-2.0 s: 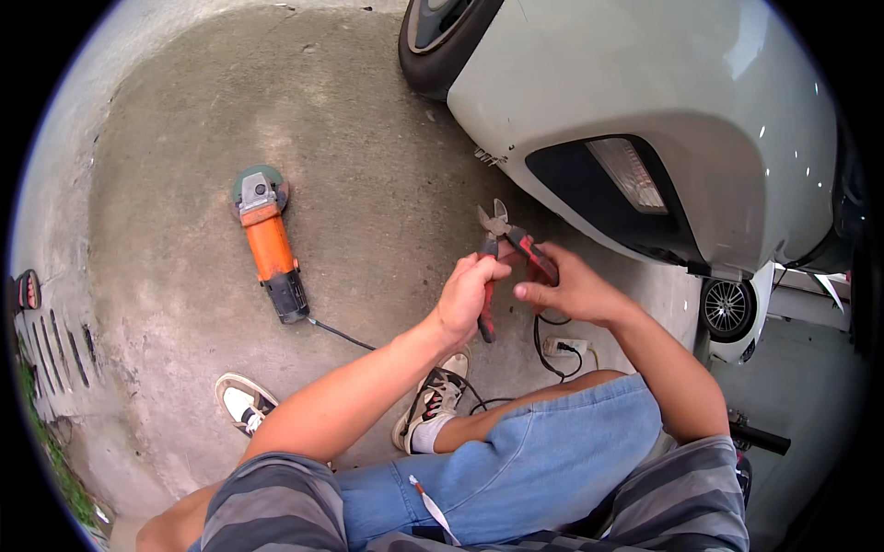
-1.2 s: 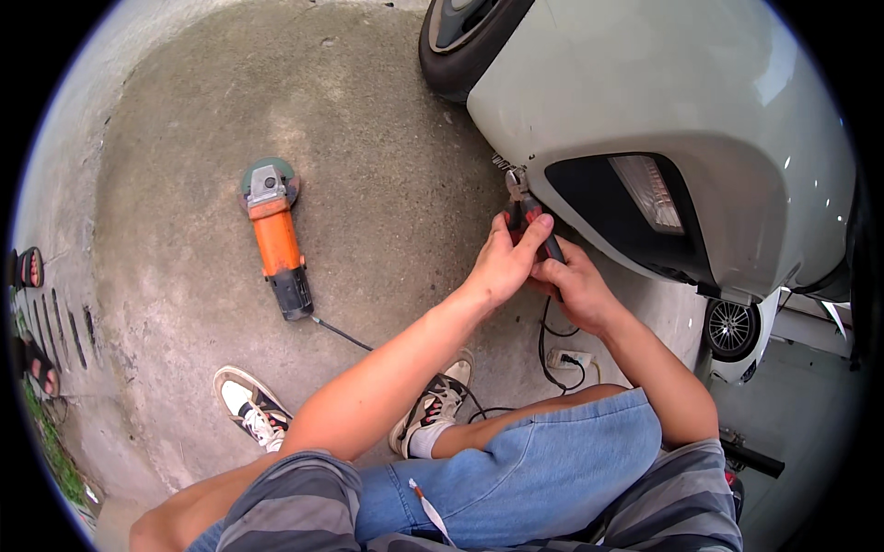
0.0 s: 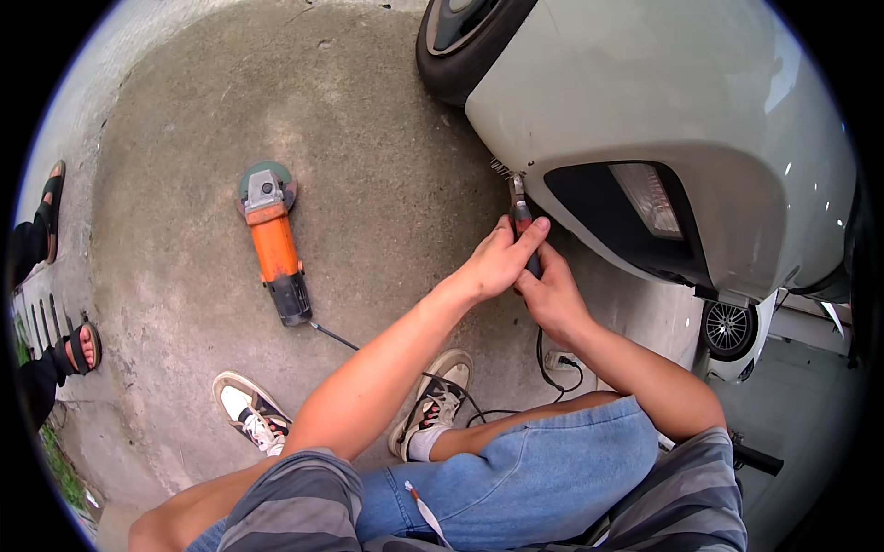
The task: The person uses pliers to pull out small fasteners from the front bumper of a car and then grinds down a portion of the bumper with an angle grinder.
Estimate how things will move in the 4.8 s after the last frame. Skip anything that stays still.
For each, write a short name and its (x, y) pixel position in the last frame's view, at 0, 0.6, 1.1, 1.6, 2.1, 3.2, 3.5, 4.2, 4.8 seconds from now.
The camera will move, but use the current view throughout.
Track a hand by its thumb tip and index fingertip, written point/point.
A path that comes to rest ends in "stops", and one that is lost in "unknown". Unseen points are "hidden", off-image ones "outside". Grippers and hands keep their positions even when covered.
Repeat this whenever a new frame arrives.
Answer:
red and black cutting pliers: (524, 219) (525, 227) (521, 247) (513, 242) (513, 226) (519, 233) (508, 232) (496, 211) (479, 235)
left hand: (538, 218)/(529, 233) (544, 225)/(527, 251) (539, 238)/(523, 260) (515, 250)/(514, 238) (530, 227)/(515, 236) (520, 254)/(517, 254) (499, 238)/(497, 237) (529, 223)/(497, 242) (490, 251)/(497, 249)
right hand: (510, 270)/(510, 244) (511, 264)/(526, 242) (510, 284)/(510, 275) (525, 293)/(509, 287) (504, 270)/(501, 261) (513, 284)/(500, 274) (511, 281)/(488, 260) (478, 242)/(475, 238) (480, 275)/(475, 274)

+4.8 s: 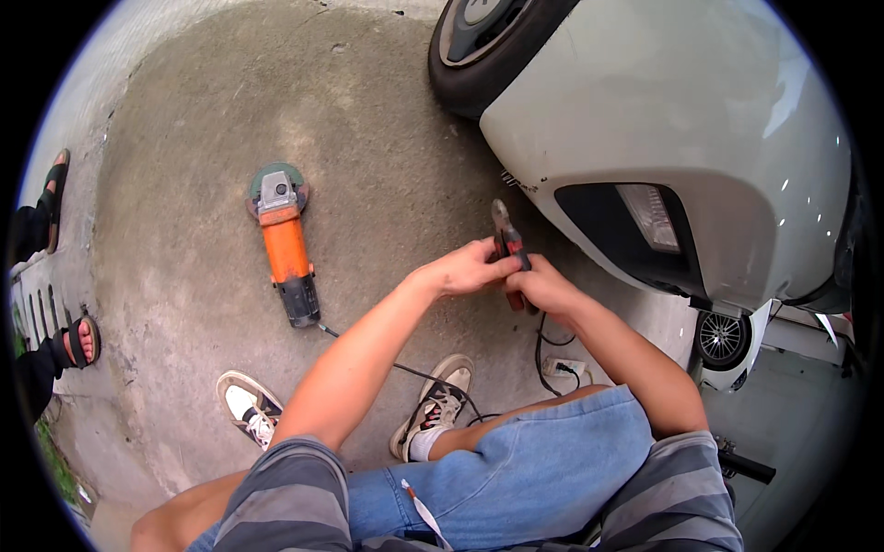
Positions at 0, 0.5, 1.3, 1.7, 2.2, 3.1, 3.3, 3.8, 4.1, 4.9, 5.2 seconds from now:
red and black cutting pliers: (510, 244) (524, 227) (518, 216) (524, 213) (525, 221) (514, 212) (511, 207) (504, 222) (508, 237) (534, 279) (544, 266)
left hand: (522, 260)/(524, 257) (509, 242)/(505, 238) (520, 233)/(527, 225) (545, 225)/(538, 223) (539, 241)/(535, 238) (515, 226)/(511, 228) (517, 216)/(523, 230) (508, 233)/(511, 237) (507, 251)/(508, 252) (531, 287)/(540, 288) (538, 272)/(543, 279)
right hand: (509, 280)/(503, 280) (525, 274)/(500, 255) (514, 250)/(510, 245) (519, 239)/(514, 240) (520, 252)/(515, 255) (506, 252)/(500, 244) (500, 239)/(495, 237) (497, 260)/(494, 257) (506, 280)/(500, 270) (533, 325)/(524, 307) (538, 303)/(534, 297)

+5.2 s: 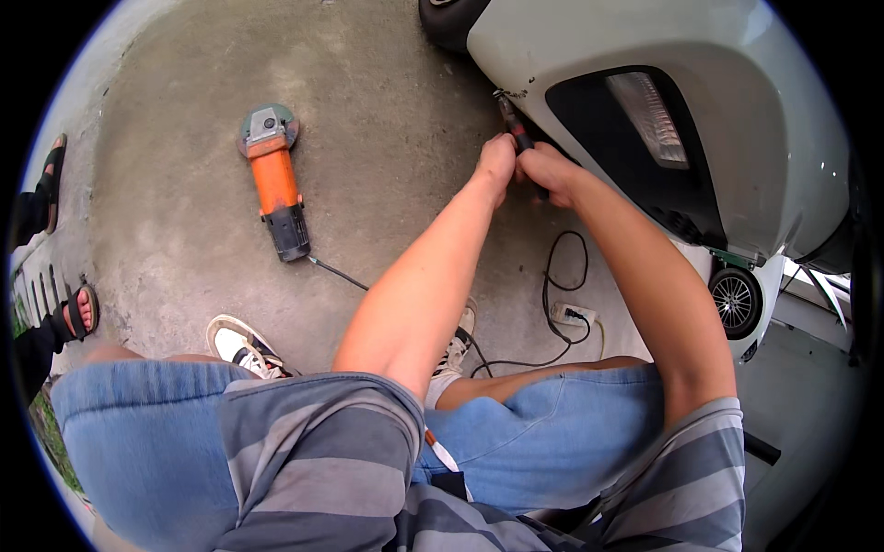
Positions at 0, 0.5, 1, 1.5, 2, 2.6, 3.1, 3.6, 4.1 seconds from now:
red and black cutting pliers: (518, 131) (495, 118) (468, 105) (445, 80) (439, 77) (430, 101) (434, 92) (431, 81) (439, 80)
left hand: (513, 141)/(520, 149) (492, 127)/(501, 134) (483, 110)/(492, 112) (455, 83)/(469, 89) (443, 75)/(461, 85) (422, 104)/(445, 114) (428, 101)/(448, 110) (420, 85)/(450, 97) (424, 82)/(461, 97)
right hand: (515, 169)/(512, 168) (495, 146)/(493, 152) (469, 136)/(477, 141) (439, 112)/(448, 123) (438, 99)/(455, 107) (427, 136)/(428, 146) (427, 123)/(430, 132) (424, 110)/(431, 127) (427, 103)/(442, 121)

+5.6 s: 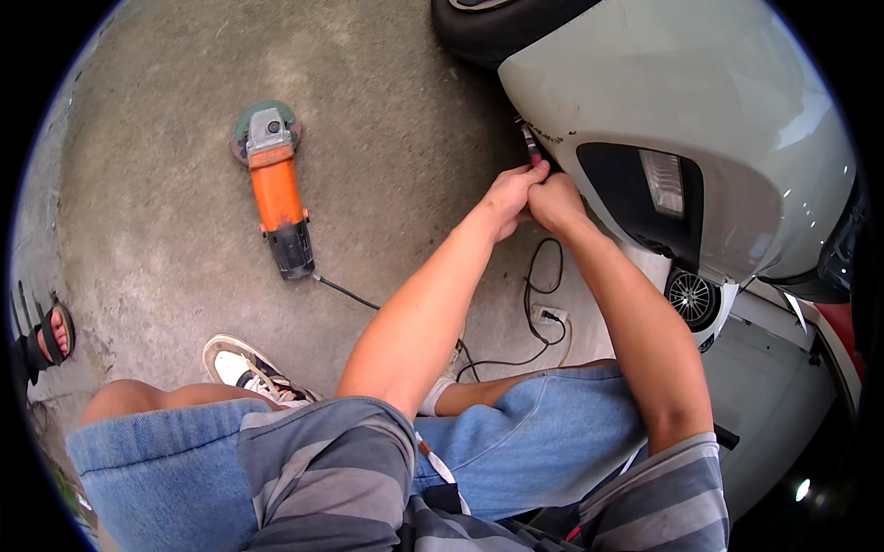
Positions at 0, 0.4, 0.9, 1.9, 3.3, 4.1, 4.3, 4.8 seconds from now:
red and black cutting pliers: (535, 155) (518, 189) (520, 160) (524, 150) (516, 157) (494, 159) (476, 159) (465, 146)
left hand: (542, 162)/(554, 171) (509, 190)/(521, 199) (518, 170)/(518, 175) (534, 155)/(539, 160) (510, 170)/(524, 168) (485, 173)/(500, 172) (471, 174)/(484, 171) (465, 166)/(468, 158)
right hand: (532, 186)/(539, 193) (514, 223)/(511, 225) (518, 199)/(511, 193) (517, 171)/(527, 183) (510, 179)/(519, 182) (483, 180)/(485, 189) (464, 187)/(465, 196) (451, 181)/(447, 176)

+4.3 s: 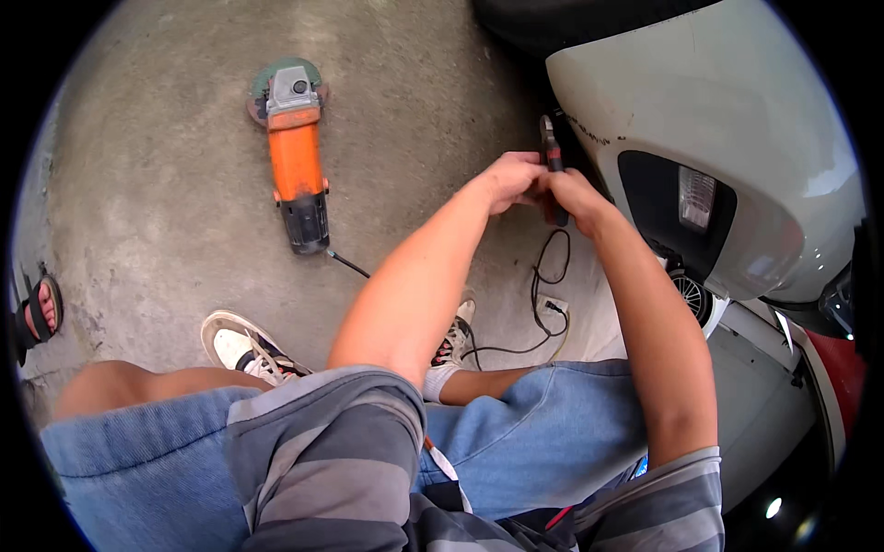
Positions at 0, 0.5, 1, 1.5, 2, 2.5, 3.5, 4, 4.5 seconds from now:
left hand: (547, 170)/(557, 168) (539, 160)/(539, 151) (545, 155)/(543, 145) (555, 147)/(568, 155) (558, 171)/(567, 173) (553, 176)/(559, 163) (557, 139)/(555, 141) (548, 154)/(543, 149) (545, 127)/(541, 124)
right hand: (539, 183)/(537, 192) (531, 175)/(526, 169) (545, 171)/(539, 166) (549, 155)/(547, 167) (555, 181)/(551, 190) (558, 182)/(553, 184) (558, 157)/(558, 169) (546, 176)/(542, 178) (539, 155)/(537, 155)

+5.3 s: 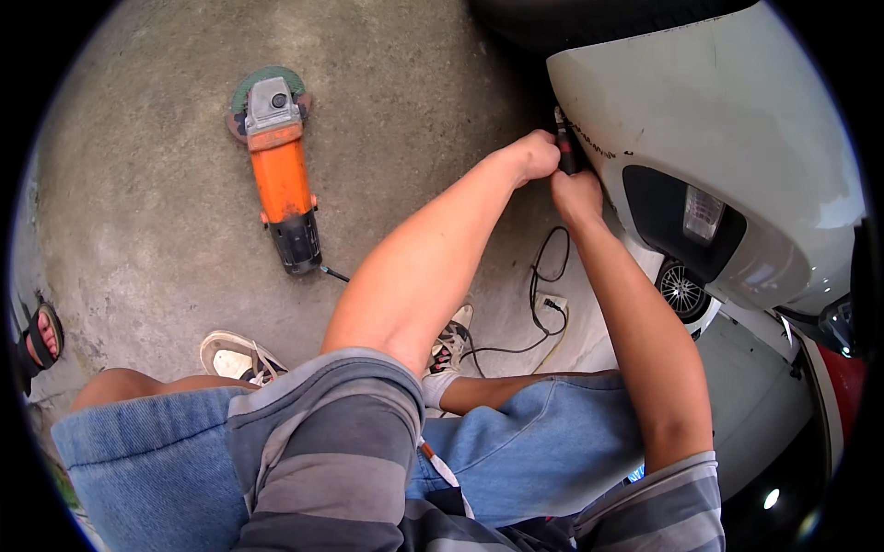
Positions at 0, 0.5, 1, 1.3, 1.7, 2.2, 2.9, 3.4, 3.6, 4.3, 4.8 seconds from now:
red and black cutting pliers: (566, 149) (557, 147) (432, 181) (417, 207) (431, 213) stops
orange angle grinder: (280, 172) (280, 172) (280, 172) (280, 172) (291, 166) (331, 181) (318, 200) (377, 213) (393, 210) (418, 203) (541, 235)
left hand: (558, 162)/(571, 158) (564, 160)/(569, 158) (481, 202)/(445, 204) (496, 253)/(459, 236) (491, 212)/(416, 217) (607, 266)/(578, 251) (644, 337)/(617, 345) (678, 312)/(644, 303) (668, 305)/(629, 293) (674, 308)/(642, 300) (744, 395)/(725, 371)
right hand: (555, 168)/(566, 175) (546, 173)/(555, 185) (572, 255)/(571, 217) (607, 298)/(588, 267) (580, 311)/(576, 298) (613, 327)/(612, 314) (614, 381)/(610, 365) (652, 390)/(661, 356) (652, 395)/(671, 355) (645, 397)/(672, 352) (696, 430)/(705, 386)

